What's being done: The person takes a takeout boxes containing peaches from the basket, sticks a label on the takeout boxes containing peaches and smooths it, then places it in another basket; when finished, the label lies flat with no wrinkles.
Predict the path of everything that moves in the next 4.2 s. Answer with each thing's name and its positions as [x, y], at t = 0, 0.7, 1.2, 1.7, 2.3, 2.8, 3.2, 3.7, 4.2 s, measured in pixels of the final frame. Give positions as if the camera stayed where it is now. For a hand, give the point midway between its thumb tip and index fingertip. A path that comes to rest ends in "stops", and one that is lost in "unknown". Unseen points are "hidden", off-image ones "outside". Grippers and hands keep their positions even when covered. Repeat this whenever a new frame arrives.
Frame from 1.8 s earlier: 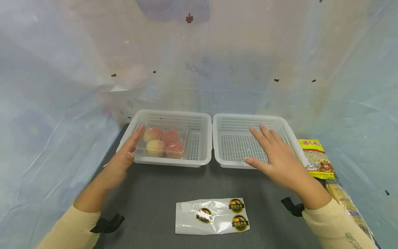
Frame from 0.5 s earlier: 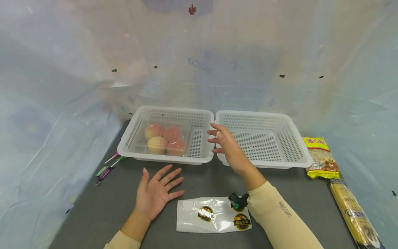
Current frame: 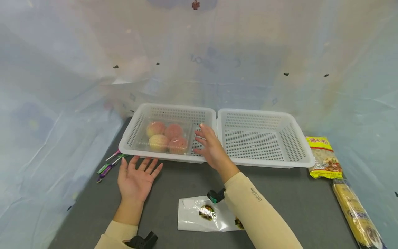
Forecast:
clear plastic box of peaches: [167, 136] [167, 136] [163, 135] [164, 134] [164, 134] [165, 126] [168, 124] [182, 134] [199, 151]
right hand: [198, 125] [189, 126] [182, 133] [183, 131] [185, 129] [187, 125] [192, 125] [211, 136] [231, 154]

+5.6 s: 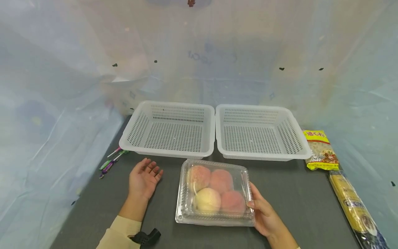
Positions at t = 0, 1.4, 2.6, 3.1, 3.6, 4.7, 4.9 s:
clear plastic box of peaches: [215, 192] [223, 180] [228, 193] stops
white label backing sheet: [216, 206] [216, 206] outside [231, 225] [219, 174] [218, 163] [219, 164]
round black and gold label: [210, 205] [210, 205] outside [220, 223] [210, 175] [213, 163] [215, 164]
left hand: [144, 161] [184, 197] [196, 229] [195, 205] [183, 170] [185, 152] [190, 156]
right hand: [242, 192] [246, 177] [254, 178] [272, 168] [282, 158] [223, 163] [218, 164]

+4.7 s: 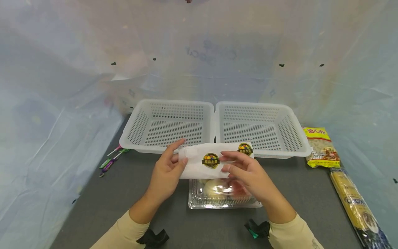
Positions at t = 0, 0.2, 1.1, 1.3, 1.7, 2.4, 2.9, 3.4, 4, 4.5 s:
white label backing sheet: [216, 161] [217, 162] [218, 167] [218, 168] [218, 168] [222, 203] [227, 225] stops
round black and gold label: [211, 160] [212, 162] [213, 167] [214, 170] [217, 170] [245, 162] [247, 162] [239, 164] [225, 169] [223, 171]
left hand: [184, 150] [189, 154] [191, 157] [191, 156] [189, 156] [194, 188] [199, 220] [192, 216] [206, 171] [215, 172]
right hand: [222, 161] [218, 162] [218, 167] [218, 168] [222, 168] [249, 160] [252, 161] [245, 162] [231, 170] [229, 170]

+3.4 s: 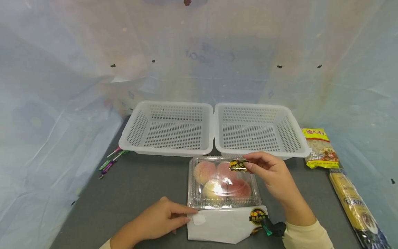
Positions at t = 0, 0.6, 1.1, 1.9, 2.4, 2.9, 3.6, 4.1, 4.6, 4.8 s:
round black and gold label: [238, 165] [225, 170] [222, 172] [222, 175] stops
left hand: [192, 217] [205, 172] [214, 173] [216, 175] [217, 178] [218, 180] [218, 197] [211, 195] [176, 161] [166, 155]
right hand: [244, 163] [230, 171] [228, 171] [224, 174] [223, 175] [225, 180] [226, 186] [229, 190] [255, 176] [280, 159]

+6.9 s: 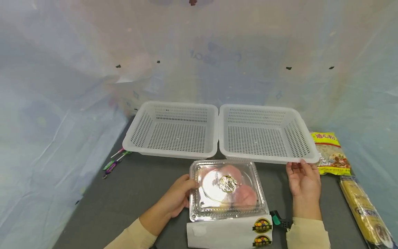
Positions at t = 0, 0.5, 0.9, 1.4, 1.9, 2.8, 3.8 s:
clear plastic box of peaches: [228, 190] [229, 192] [233, 185] [239, 160] [243, 139] [259, 131] hidden
round black and gold label: [227, 184] [229, 186] [230, 178] [237, 153] [243, 133] [260, 124] hidden
left hand: [196, 183] [196, 185] [196, 177] [202, 154] [211, 135] [233, 123] unknown

